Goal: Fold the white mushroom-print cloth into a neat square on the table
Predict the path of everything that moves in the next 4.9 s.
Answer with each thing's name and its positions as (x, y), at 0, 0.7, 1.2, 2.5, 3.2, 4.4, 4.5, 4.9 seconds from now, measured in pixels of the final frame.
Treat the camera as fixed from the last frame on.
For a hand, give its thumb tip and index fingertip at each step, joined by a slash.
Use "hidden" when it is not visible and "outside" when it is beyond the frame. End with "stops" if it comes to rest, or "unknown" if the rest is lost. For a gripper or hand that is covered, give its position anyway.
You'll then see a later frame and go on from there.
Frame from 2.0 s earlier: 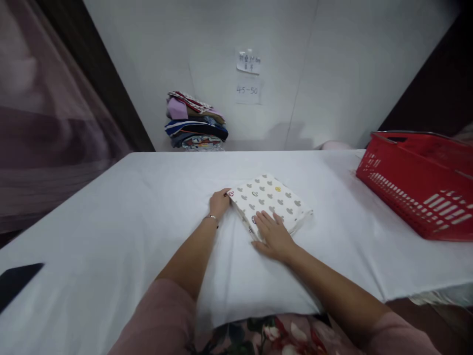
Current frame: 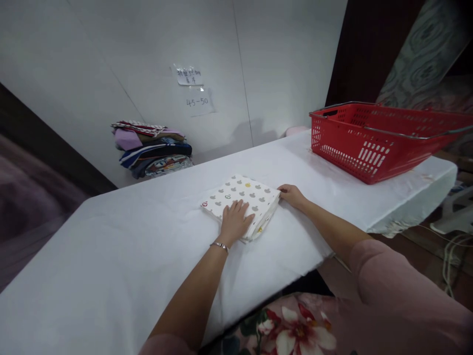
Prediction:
right hand: (280, 195)/(275, 194) (280, 194)/(274, 192) (258, 195)/(250, 186) (262, 187)/(266, 186) (256, 226)/(248, 210) (259, 201)/(257, 193) (261, 199)/(261, 190) (263, 201)/(263, 192)

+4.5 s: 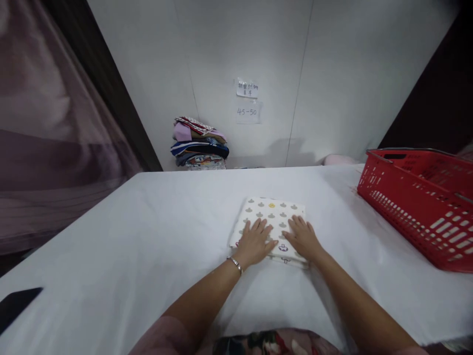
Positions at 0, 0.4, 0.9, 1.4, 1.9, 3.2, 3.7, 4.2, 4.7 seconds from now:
white mushroom-print cloth: (271, 228) (271, 228) (273, 227) (244, 215) hidden (250, 221) (249, 221) (250, 222) (246, 225)
left hand: (277, 243)/(274, 228) (262, 223)/(257, 211) (250, 213)/(240, 209) (230, 205)/(222, 205) unknown
right hand: (285, 231)/(287, 220) (286, 233)/(288, 222) (299, 224)/(304, 211) (304, 223)/(308, 214) (298, 228)/(295, 221) (292, 230)/(288, 225) (287, 230)/(284, 226) (285, 236)/(282, 232) (281, 241)/(277, 227)

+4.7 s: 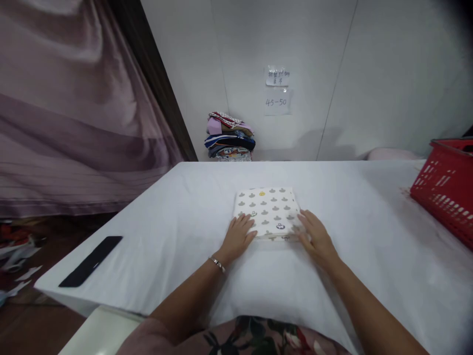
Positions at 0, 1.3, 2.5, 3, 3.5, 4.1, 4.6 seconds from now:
white mushroom-print cloth: (266, 212) (266, 212) (266, 212) (265, 212) (276, 221) (285, 227) (288, 229)
left hand: (254, 231)/(255, 221) (256, 205)/(253, 196) (259, 200)/(254, 191) (243, 203)/(236, 194) unknown
right hand: (299, 232)/(296, 218) (258, 201)/(261, 192) (273, 207)/(277, 198) (292, 215)/(293, 206) (310, 211)/(311, 196) (322, 229)/(325, 220) (312, 245)/(328, 232)

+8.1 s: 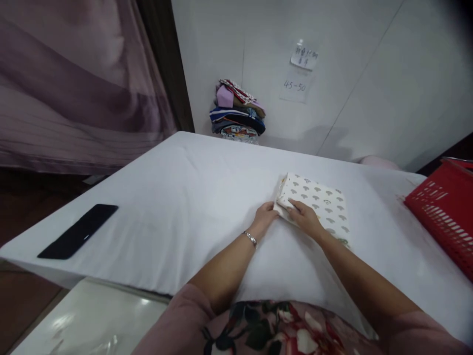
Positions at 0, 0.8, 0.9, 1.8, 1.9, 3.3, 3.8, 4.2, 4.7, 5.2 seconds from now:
left hand: (280, 212)/(281, 205) (278, 208)/(272, 200) (277, 208)/(272, 199) (276, 209)/(278, 201) stops
right hand: (288, 210)/(285, 202) (301, 189)/(302, 181) (303, 189)/(306, 181) (295, 182)/(290, 180) (297, 184)/(292, 183) (296, 182)/(290, 181) (295, 179)/(290, 179) (295, 177)/(289, 176) (295, 182)/(294, 184) (293, 182)/(289, 179)

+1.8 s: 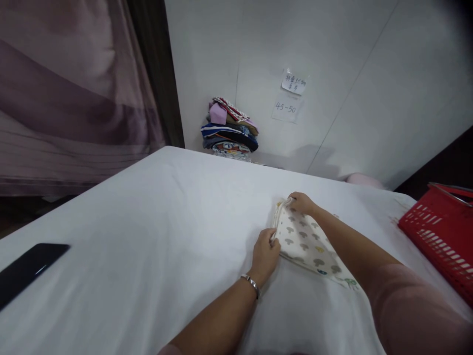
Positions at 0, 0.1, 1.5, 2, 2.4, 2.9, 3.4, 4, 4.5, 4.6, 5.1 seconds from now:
right hand: (294, 206)/(287, 203) (296, 208)/(290, 206) (294, 206)/(288, 204) (292, 203)/(287, 201) (293, 201)/(287, 199) (294, 207)/(292, 208) (290, 205)/(286, 202) (286, 200)/(282, 197) (280, 205)/(278, 196) (276, 208)/(275, 200) (304, 217)/(305, 207)

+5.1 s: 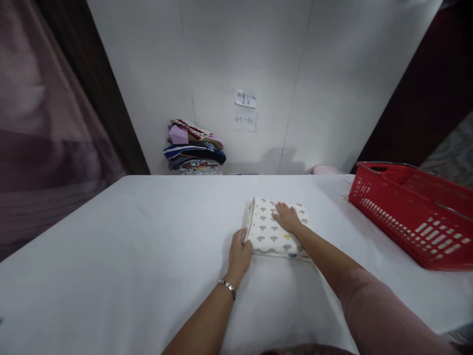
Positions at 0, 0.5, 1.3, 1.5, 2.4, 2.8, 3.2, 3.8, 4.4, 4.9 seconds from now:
white mushroom-print cloth: (279, 228) (284, 240) stops
left hand: (247, 241)/(245, 229) (266, 274)/(258, 251) (254, 225)/(252, 230) (257, 226)/(253, 230) (253, 224)/(250, 225) (257, 224)/(252, 230) (257, 223)/(251, 230) (257, 242)/(255, 248) (252, 244)/(251, 249) (256, 249)/(255, 251)
right hand: (273, 214)/(273, 205) (274, 229)/(271, 218) (268, 239)/(263, 227) (268, 239)/(264, 228) unknown

